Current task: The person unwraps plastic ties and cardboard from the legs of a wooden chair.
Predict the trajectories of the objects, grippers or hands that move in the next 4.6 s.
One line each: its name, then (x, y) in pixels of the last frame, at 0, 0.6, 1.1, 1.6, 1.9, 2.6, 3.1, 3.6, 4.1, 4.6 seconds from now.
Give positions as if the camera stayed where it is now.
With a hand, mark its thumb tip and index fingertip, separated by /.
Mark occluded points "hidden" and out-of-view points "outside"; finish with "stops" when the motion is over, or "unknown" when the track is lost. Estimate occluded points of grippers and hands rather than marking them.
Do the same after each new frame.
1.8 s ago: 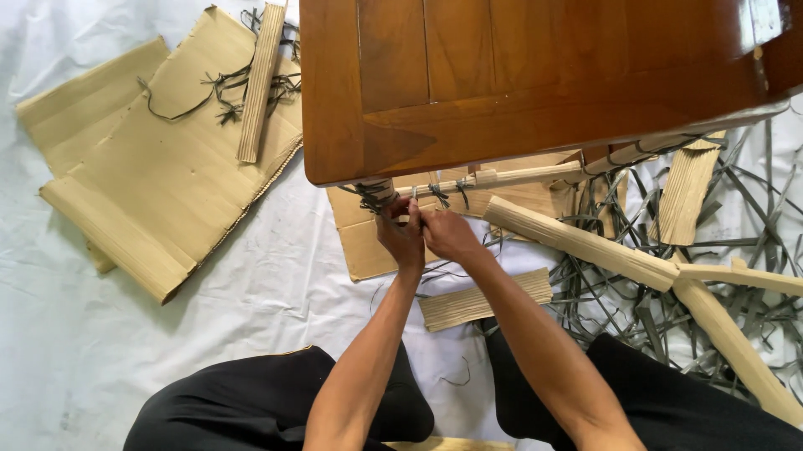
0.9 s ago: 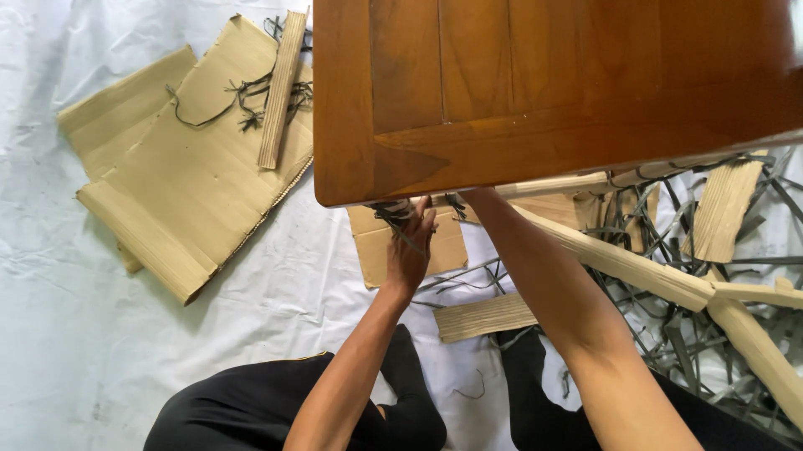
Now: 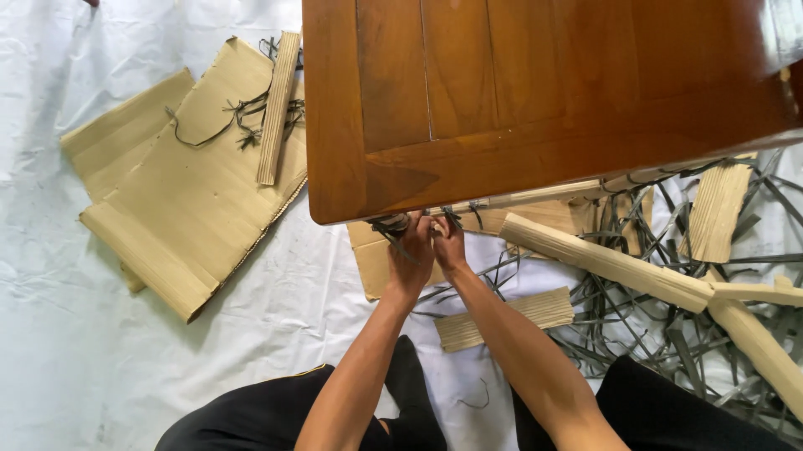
left hand: (427, 228)/(430, 222) (423, 234)/(426, 221) (415, 224)/(421, 221) (422, 228)/(420, 225) (425, 223)/(422, 220) (430, 217)/(424, 217) (432, 200)/(430, 205) (418, 219)/(416, 215) (434, 223)/(425, 215) (425, 220)/(422, 219)
right hand: (434, 229)/(429, 211) (430, 231)/(429, 232) (428, 246)/(431, 243) (425, 210)/(429, 210) (425, 221)/(422, 212) (436, 216)/(443, 212) (438, 213)/(443, 210) (443, 228)/(445, 220) (441, 197)/(439, 181) (423, 199)/(429, 195)

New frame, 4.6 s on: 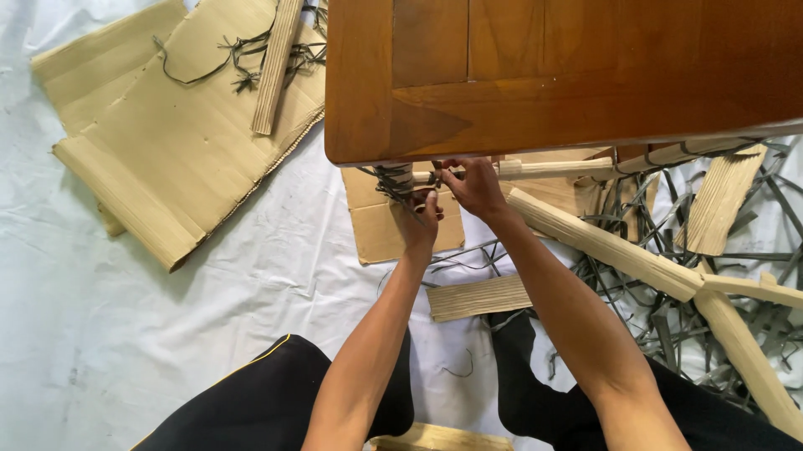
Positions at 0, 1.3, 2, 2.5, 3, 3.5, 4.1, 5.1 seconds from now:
left hand: (433, 194)/(429, 194) (433, 193)/(430, 193) (439, 176)/(437, 173) (437, 180)/(431, 178) (430, 180)/(426, 180) (431, 182)/(427, 183) (432, 185)/(429, 187) (426, 187)/(423, 187)
right hand: (436, 170)/(441, 167) (440, 196)/(438, 187) (442, 191)/(445, 183) (437, 185)/(440, 181) (437, 177)/(444, 180) (438, 182)/(438, 183) (439, 185)/(434, 183) (443, 185)/(445, 185)

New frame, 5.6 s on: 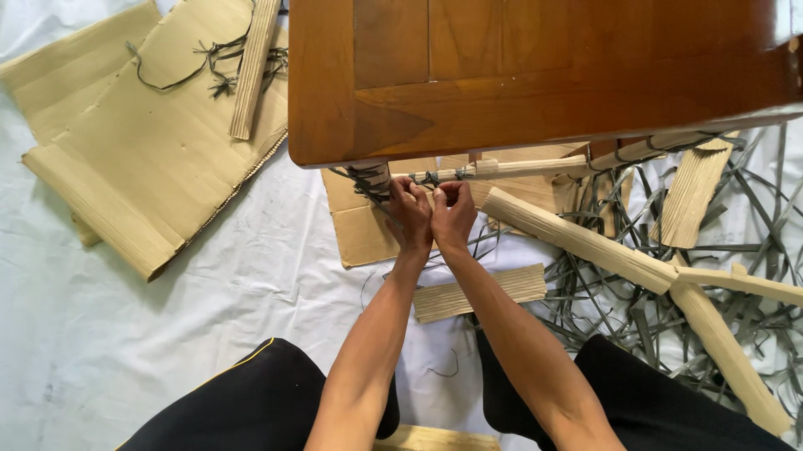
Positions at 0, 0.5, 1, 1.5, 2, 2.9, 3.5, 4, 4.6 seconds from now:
dark plastic tie: hidden hidden (457, 267) (469, 223) hidden hidden (517, 221) (492, 231) (495, 206)
left hand: (413, 184)/(408, 181) (418, 218)/(401, 186) (413, 253)/(405, 229) (412, 304)/(404, 286) (455, 310)/(456, 286) (560, 266)/(559, 264) (501, 169)/(495, 171) (506, 162)/(502, 153) (483, 181)/(481, 176)
right hand: (438, 188)/(443, 188) (445, 246)/(447, 230) (462, 265)/(464, 264) (501, 236)/(505, 232) (566, 223)/(569, 201) (556, 265)/(554, 253) (519, 220)/(510, 224) (492, 193)/(488, 191) (501, 212)/(489, 220)

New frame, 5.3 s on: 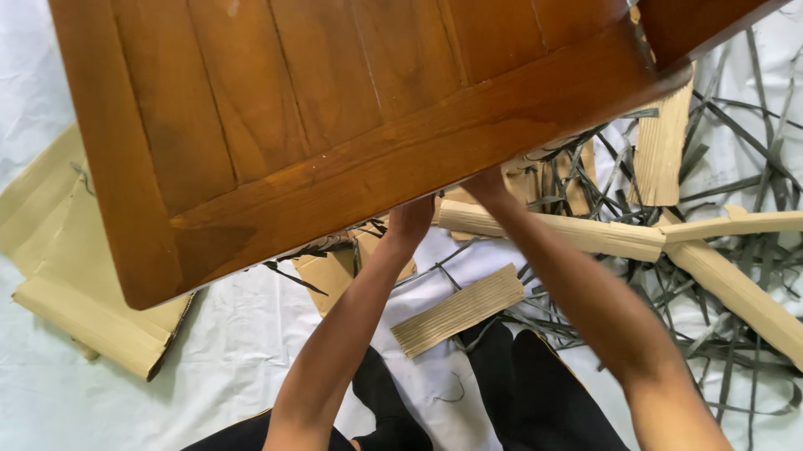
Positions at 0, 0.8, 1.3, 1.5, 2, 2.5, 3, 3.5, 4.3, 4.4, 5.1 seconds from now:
left hand: (428, 185)/(427, 174) (426, 172)/(424, 169) (410, 187)/(411, 180) (423, 188)/(420, 182) (432, 188)/(432, 174) (441, 193)/(440, 183) (431, 179)/(424, 174) (402, 200)/(396, 196) (416, 185)/(410, 182) (431, 197)/(427, 201) (433, 201)/(435, 208)
right hand: (472, 170)/(466, 171) (436, 197)/(429, 206) (448, 235)/(451, 233) (450, 224)/(452, 218) (459, 183)/(460, 177) (437, 189)/(434, 183) (445, 187)/(442, 192) (446, 188)/(446, 171) (460, 193)/(464, 189) (455, 172)/(456, 160) (445, 172)/(444, 163)

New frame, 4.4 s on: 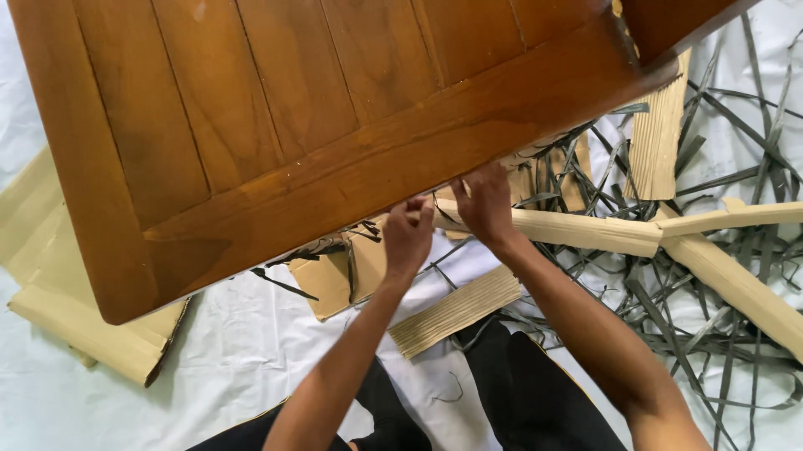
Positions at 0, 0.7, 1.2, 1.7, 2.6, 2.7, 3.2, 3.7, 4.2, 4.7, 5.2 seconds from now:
wide folded cardboard strip: (547, 228) (547, 228) (547, 228) (547, 228) (547, 228) (547, 228) (547, 228) (547, 228) (562, 236) (591, 251) (565, 263)
dark plastic tie: (440, 209) (433, 201) (428, 204) (423, 207) (438, 203) (439, 203) (445, 198) (449, 188) stops
left hand: (429, 201)/(426, 205) (431, 206)/(433, 212) (417, 179)/(412, 176) (430, 183)/(420, 172) (427, 180)/(416, 168) (429, 181)/(417, 167) (437, 184)/(425, 177) (458, 271)/(454, 255) (459, 294)/(461, 280) (457, 301)/(459, 281) (477, 307)/(476, 282)
right hand: (453, 176)/(454, 164) (443, 175)/(442, 166) (432, 174)/(431, 164) (436, 177)/(434, 167) (443, 191)/(438, 181) (442, 192)/(438, 182) (449, 205)/(452, 201) (497, 260)/(496, 250) (544, 246)/(553, 226) (595, 268)/(610, 255) (606, 282)/(620, 268)

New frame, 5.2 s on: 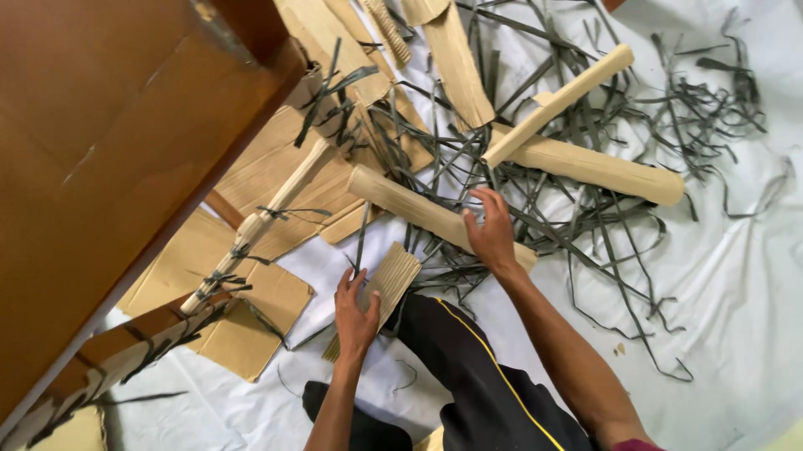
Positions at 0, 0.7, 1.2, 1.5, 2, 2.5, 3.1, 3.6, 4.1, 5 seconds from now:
tangled bunch of dark plastic ties: hidden hidden outside outside outside outside outside (43, 308) (54, 320) (32, 341)
left hand: (374, 292)/(362, 270) (354, 274)/(348, 255) (254, 335)/(251, 327) (128, 362)/(123, 356) (99, 350)/(84, 341) outside (103, 399)/(85, 399) (63, 276)/(40, 288) (47, 249)/(6, 258) (76, 310)/(60, 308)
right hand: (466, 213)/(471, 194) (386, 277)/(377, 255) (356, 273)/(346, 264) (13, 385)/outside outside outside outside outside outside outside

